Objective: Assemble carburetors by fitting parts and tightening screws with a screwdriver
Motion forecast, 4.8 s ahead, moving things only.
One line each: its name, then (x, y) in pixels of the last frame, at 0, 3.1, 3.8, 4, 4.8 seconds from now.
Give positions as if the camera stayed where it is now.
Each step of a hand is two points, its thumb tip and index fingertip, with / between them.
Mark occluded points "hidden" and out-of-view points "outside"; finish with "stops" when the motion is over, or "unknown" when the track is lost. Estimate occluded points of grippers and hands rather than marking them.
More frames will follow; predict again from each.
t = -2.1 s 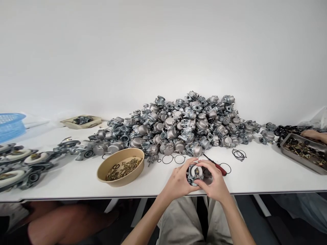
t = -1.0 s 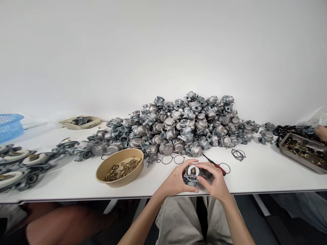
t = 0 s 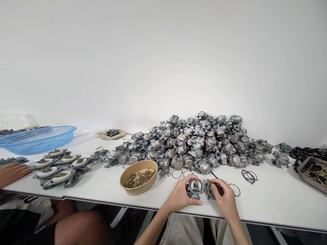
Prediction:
carburetor body with white float: (195, 189) (107, 146) stops
carburetor body with white float: (101, 153) (94, 157) (96, 148) (100, 135) (194, 182)
left hand: (203, 205)/(200, 182) (105, 150)/(102, 150) (99, 141)/(100, 141) (101, 134)/(104, 131) (194, 184)/(198, 178)
right hand: (212, 182)/(209, 183) (209, 183)/(206, 186) (207, 185)/(206, 186) (204, 187)/(204, 186) (208, 192)/(208, 176)

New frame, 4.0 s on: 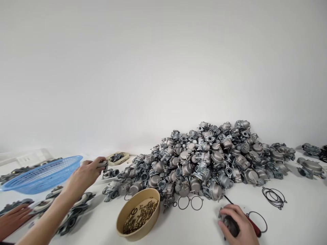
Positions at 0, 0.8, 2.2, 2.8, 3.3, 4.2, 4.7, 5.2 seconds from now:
carburetor body with white float: (101, 165) (206, 219) (212, 230) (213, 231) (215, 235) (210, 240) (215, 241) (215, 241)
gray metal float bowl cover: (229, 224) (229, 222) (220, 208) (225, 211) (225, 214) (213, 221) (216, 221) (216, 221)
left hand: (102, 163)/(105, 159) (206, 215)/(210, 205) (218, 236)/(211, 208) (216, 236)/(212, 213) (214, 223)/(213, 214) (220, 239)/(208, 209) (147, 202)/(152, 192) (150, 198)/(158, 195)
right hand: (220, 217)/(220, 214) (226, 224)/(222, 200) (230, 208)/(212, 196) (230, 213)/(222, 197) (230, 219)/(223, 200) (223, 227)/(218, 213) (221, 223)/(218, 201) (222, 223)/(217, 203)

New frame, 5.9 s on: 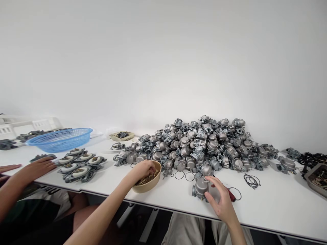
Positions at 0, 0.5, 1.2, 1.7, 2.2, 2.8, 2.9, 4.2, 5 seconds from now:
left hand: (148, 172)/(153, 174) (150, 172)/(153, 174) (150, 173)/(151, 174) (158, 168)/(157, 165) (150, 164)/(152, 164) (196, 180)/(198, 179) (205, 184)/(207, 184) (198, 191)/(199, 193) (199, 192)/(200, 195)
right hand: (206, 190)/(204, 178) (207, 191)/(204, 179) (207, 191)/(204, 179) (207, 191)/(204, 179) (207, 190)/(205, 178) (213, 187)/(210, 184) (214, 188)/(211, 184) (210, 179)/(210, 181) (210, 180)/(207, 180)

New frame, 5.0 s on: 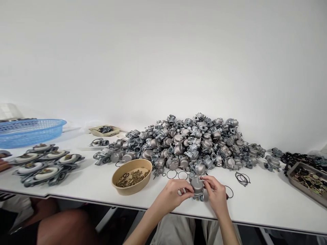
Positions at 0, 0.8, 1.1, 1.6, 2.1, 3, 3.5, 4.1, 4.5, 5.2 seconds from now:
carburetor body with white float: (197, 192) (194, 194) (193, 193) (191, 192) (191, 190) (187, 190) (187, 191) (188, 192) (185, 189) (187, 190)
gray metal float bowl cover: (197, 184) (197, 187) (196, 187) (195, 186) (196, 185) (191, 187) (191, 188) (192, 188) (192, 187) (194, 189)
red-handled screwdriver: (208, 175) (208, 175) (208, 175) (216, 186) (218, 187) (227, 192) (223, 192) (222, 193) stops
left hand: (194, 192)/(195, 195) (200, 198)/(199, 178) (197, 198)/(199, 178) (198, 198)/(197, 177) (199, 198)/(196, 177) (190, 195)/(191, 179) (191, 194)/(191, 179) (191, 195)/(192, 181) (190, 195)/(190, 181) (189, 197)/(193, 181)
right hand: (204, 180)/(201, 180) (207, 186)/(203, 187) (206, 188)/(202, 190) (222, 185)/(219, 185) (221, 190)/(220, 185) (239, 191)/(235, 193) (233, 191)/(229, 194) (232, 193)/(227, 195) (230, 193)/(227, 192) (227, 192)/(226, 189)

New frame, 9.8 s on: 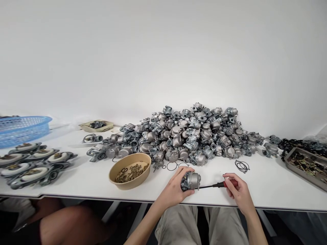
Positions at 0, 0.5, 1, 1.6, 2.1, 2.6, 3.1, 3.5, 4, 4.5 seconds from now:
red-handled screwdriver: (220, 184) (220, 185) (220, 185) (220, 186) (219, 186) (220, 185) (220, 185) (220, 185) (226, 180) (224, 180)
right hand: (226, 179)/(223, 178) (226, 179)/(222, 178) (225, 181)/(221, 178) (225, 180)/(222, 182) (224, 181)/(221, 180) (224, 183)/(221, 179) (225, 183)/(221, 179) (224, 181)/(222, 181) (234, 178)/(232, 179) (231, 178)/(229, 179)

